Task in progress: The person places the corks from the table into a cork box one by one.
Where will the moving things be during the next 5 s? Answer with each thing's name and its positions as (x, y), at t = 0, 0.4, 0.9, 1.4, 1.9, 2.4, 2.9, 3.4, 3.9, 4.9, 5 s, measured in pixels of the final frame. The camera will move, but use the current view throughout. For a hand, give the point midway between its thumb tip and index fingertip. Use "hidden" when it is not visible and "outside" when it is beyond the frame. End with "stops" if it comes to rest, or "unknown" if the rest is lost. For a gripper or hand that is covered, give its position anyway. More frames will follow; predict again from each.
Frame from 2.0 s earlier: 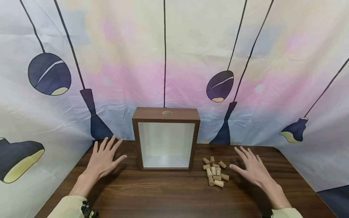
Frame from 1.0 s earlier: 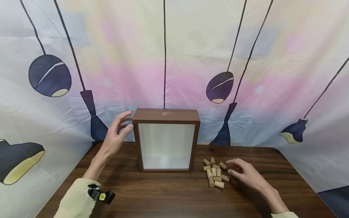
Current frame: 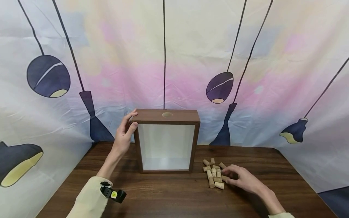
wine cork: (225, 179) (226, 178) (225, 173) (223, 165) (221, 152) (218, 138) (211, 126) (197, 117) (183, 110) (168, 109) (168, 109)
right hand: (219, 177) (219, 178) (220, 174) (218, 166) (215, 151) (212, 138) (203, 127) (190, 118) (176, 110) (162, 109) (162, 110)

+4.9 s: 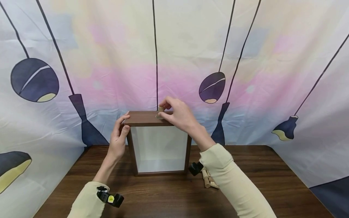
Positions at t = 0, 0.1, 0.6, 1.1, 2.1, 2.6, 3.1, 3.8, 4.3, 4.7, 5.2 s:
wine cork: (161, 110) (161, 110) (169, 155) (164, 167) stops
right hand: (155, 111) (155, 111) (163, 109) (180, 110) (199, 124) (206, 136) (209, 146) (212, 156) (214, 161) (212, 163) (211, 164)

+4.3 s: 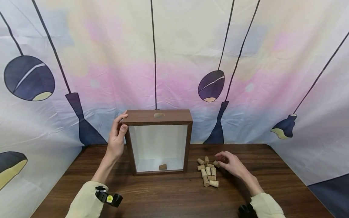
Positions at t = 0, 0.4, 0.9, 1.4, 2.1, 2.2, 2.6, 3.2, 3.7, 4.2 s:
wine cork: (216, 164) (217, 164) (216, 164) (217, 160) (213, 149) (213, 147) (208, 137) (201, 121) (190, 110) (170, 107)
right hand: (213, 160) (212, 162) (210, 163) (212, 159) (209, 148) (208, 146) (204, 138) (196, 122) (186, 111) (167, 107)

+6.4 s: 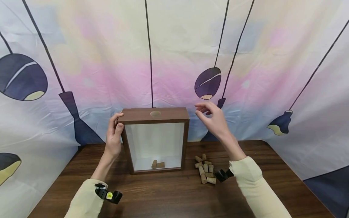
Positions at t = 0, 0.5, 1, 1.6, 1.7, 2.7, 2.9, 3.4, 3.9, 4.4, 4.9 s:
wine cork: (204, 157) (204, 157) (204, 157) (204, 157) (204, 157) (204, 157) (204, 157) (204, 153) (204, 146) (203, 133) (199, 122)
right hand: (191, 109) (194, 124) (197, 136) (199, 148) (199, 150) (200, 156) (200, 155) (200, 151) (200, 145) (200, 132) (196, 120)

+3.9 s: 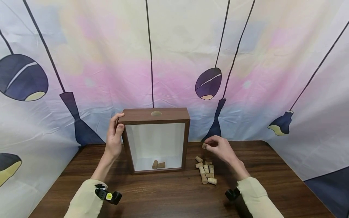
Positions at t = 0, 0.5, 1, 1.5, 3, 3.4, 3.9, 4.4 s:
wine cork: (204, 146) (203, 134) (200, 122) (190, 112) (157, 112) (175, 159) (173, 162) (173, 162)
right hand: (201, 145) (200, 132) (197, 120) (187, 110) (155, 110) (167, 110) (188, 112) (196, 127)

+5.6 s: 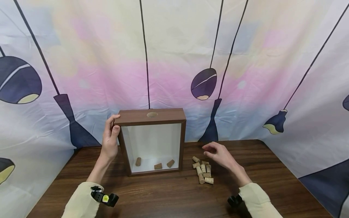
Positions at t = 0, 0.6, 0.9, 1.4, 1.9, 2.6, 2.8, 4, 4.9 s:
wine cork: (206, 163) (206, 163) (205, 163) (205, 162) (207, 154) (206, 136) (203, 131) (184, 112) (154, 114)
right hand: (199, 151) (200, 158) (200, 161) (200, 161) (201, 153) (201, 135) (199, 130) (180, 110) (150, 112)

